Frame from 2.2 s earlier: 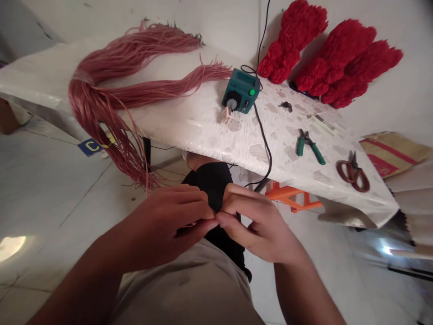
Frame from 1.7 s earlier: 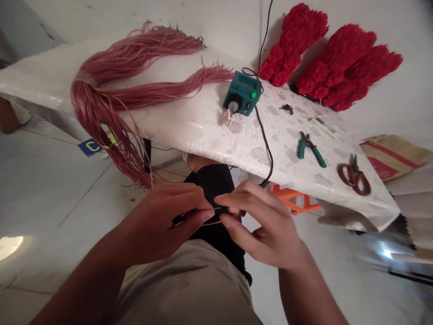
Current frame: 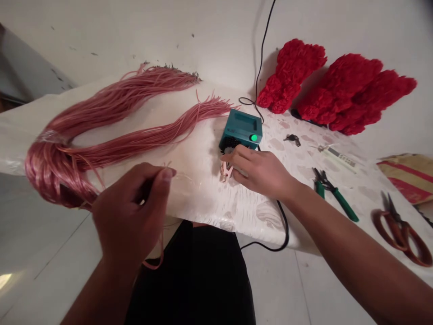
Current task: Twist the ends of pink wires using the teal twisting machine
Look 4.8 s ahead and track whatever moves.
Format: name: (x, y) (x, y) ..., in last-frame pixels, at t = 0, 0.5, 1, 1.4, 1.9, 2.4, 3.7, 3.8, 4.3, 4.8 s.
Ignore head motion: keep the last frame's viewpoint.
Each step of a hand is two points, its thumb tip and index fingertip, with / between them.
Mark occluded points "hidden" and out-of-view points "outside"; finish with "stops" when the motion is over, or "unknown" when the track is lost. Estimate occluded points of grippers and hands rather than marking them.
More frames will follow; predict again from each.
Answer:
single pink wire: (166, 168) (217, 188) (222, 183) (222, 182) (221, 183) (222, 182) (217, 208) (216, 211) (223, 257) (238, 322)
left hand: (171, 177)/(175, 182) (213, 191)/(213, 200) (218, 186)/(218, 196) (220, 184)/(218, 195) (219, 186)/(218, 197) (220, 185)/(218, 196) (210, 217)/(218, 230) (206, 220)/(215, 232) (210, 262)/(225, 272) outside
right hand: (237, 167)/(224, 161) (231, 164)/(227, 165) (234, 163)/(228, 163) (233, 164)/(227, 162) (234, 165)/(226, 160) (235, 166)/(226, 161) (268, 144)/(262, 144) (267, 175)/(258, 180) (209, 270)/(209, 305) outside

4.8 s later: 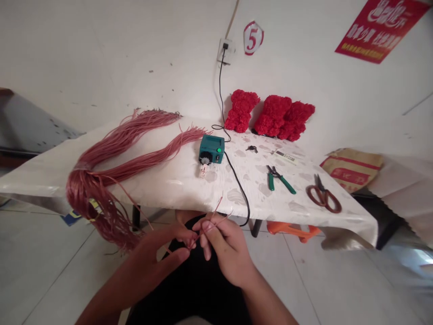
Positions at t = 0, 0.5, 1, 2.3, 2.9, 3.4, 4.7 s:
single pink wire: (206, 224) (206, 235) (208, 245) (99, 266) hidden hidden hidden
left hand: (186, 245)/(194, 240) (195, 247)/(195, 261) (199, 256)/(203, 267) (118, 236)/(112, 236) (138, 285)/(135, 284) (135, 177)/(132, 176) unknown
right hand: (205, 220)/(196, 237) (214, 245)/(204, 231) (214, 240)/(208, 263) (212, 235)/(230, 247) (203, 241)/(213, 259) (204, 241)/(211, 259) (206, 207)/(195, 208)

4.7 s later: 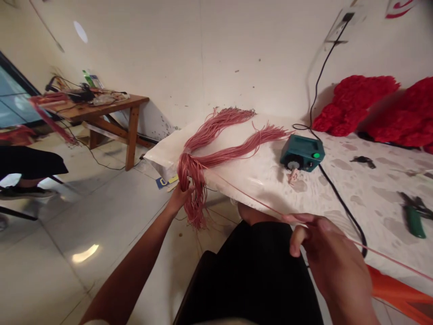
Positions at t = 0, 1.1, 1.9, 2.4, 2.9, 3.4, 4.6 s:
single pink wire: (274, 210) (280, 206) (278, 207) (273, 210) (276, 203) (273, 203) (266, 202)
bundle of pink wires: hidden (195, 182) (189, 177) (184, 179) (185, 182) (183, 187) (174, 201)
right hand: (315, 220)/(296, 215) (314, 208)/(299, 211) (303, 204)/(292, 209) (295, 206)/(285, 212) (299, 201)/(290, 207) (295, 204)/(286, 211) (293, 205)/(288, 210)

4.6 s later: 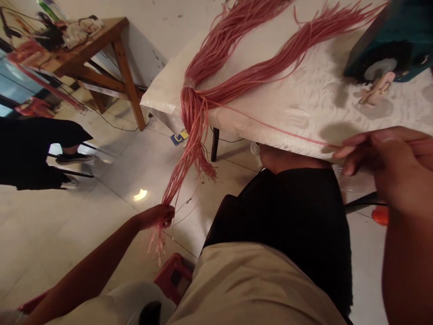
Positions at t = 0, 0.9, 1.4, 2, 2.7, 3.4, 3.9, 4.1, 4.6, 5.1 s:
single pink wire: (311, 140) (292, 194) (276, 177) (257, 157) (269, 152) (287, 162) (283, 156) (281, 160) (285, 184) (340, 129)
bundle of pink wires: (188, 153) (215, 166) (219, 169) (224, 172) (233, 158) (206, 156) (208, 158) (206, 150) (207, 130) (207, 130)
left hand: (178, 212)/(180, 214) (200, 207)/(194, 222) (228, 224)/(220, 229) (208, 261)/(207, 252) (244, 223)/(242, 219) (175, 204)/(172, 206) (181, 201)/(171, 205) (193, 198)/(191, 199) (218, 192)/(220, 191) (344, 146)/(346, 141)
right hand: (367, 138)/(352, 148) (237, 193)/(229, 195) (202, 198)/(210, 209) (216, 193)/(218, 197) (225, 179)/(226, 190) outside/(370, 161) (418, 135)/(365, 160) (402, 134)/(360, 162) (323, 143)/(290, 162) (261, 174)/(261, 202)

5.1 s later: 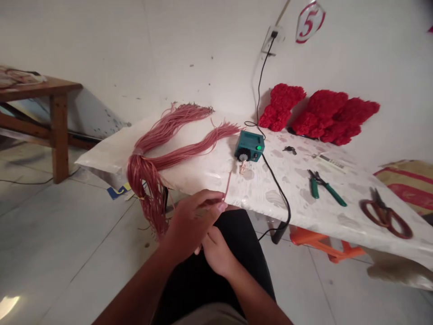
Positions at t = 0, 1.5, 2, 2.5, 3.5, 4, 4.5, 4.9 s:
single pink wire: (226, 191) (237, 235) (237, 228) (237, 226) (249, 237) (260, 261) (255, 260) (255, 264)
left hand: (221, 203)/(224, 200) (230, 238)/(233, 241) (231, 230)/(233, 240) (228, 228)/(230, 245) (244, 245)/(244, 246) (247, 257)/(253, 265) (245, 259)/(248, 266) (245, 262)/(248, 270)
right hand: (194, 224)/(196, 251) (245, 238)/(252, 256) (241, 234)/(249, 254) (241, 234)/(248, 249) (270, 236)/(276, 258) (273, 265)/(282, 281) (264, 261)/(270, 280) (266, 265)/(272, 284)

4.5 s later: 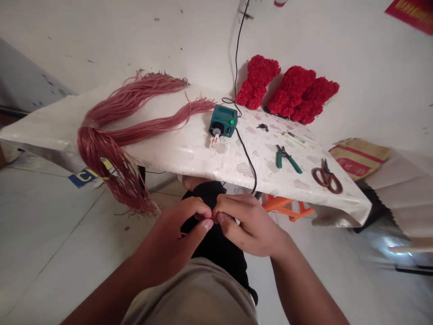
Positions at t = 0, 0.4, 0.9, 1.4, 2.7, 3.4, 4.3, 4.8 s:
single pink wire: (214, 216) (214, 220) (215, 221) (213, 214) (208, 211) (205, 215) (209, 189) (191, 243)
left hand: (206, 217)/(208, 223) (206, 220)/(209, 226) (206, 220)/(209, 227) (206, 213)/(210, 219) (200, 212)/(195, 224) (198, 220)/(197, 227) (143, 170)/(161, 185) (200, 197)/(210, 206)
right hand: (220, 215)/(224, 229) (222, 218)/(226, 232) (223, 218)/(227, 232) (219, 215)/(225, 230) (211, 212)/(211, 219) (209, 217)/(211, 233) (256, 187)/(250, 200) (237, 221)/(234, 224)

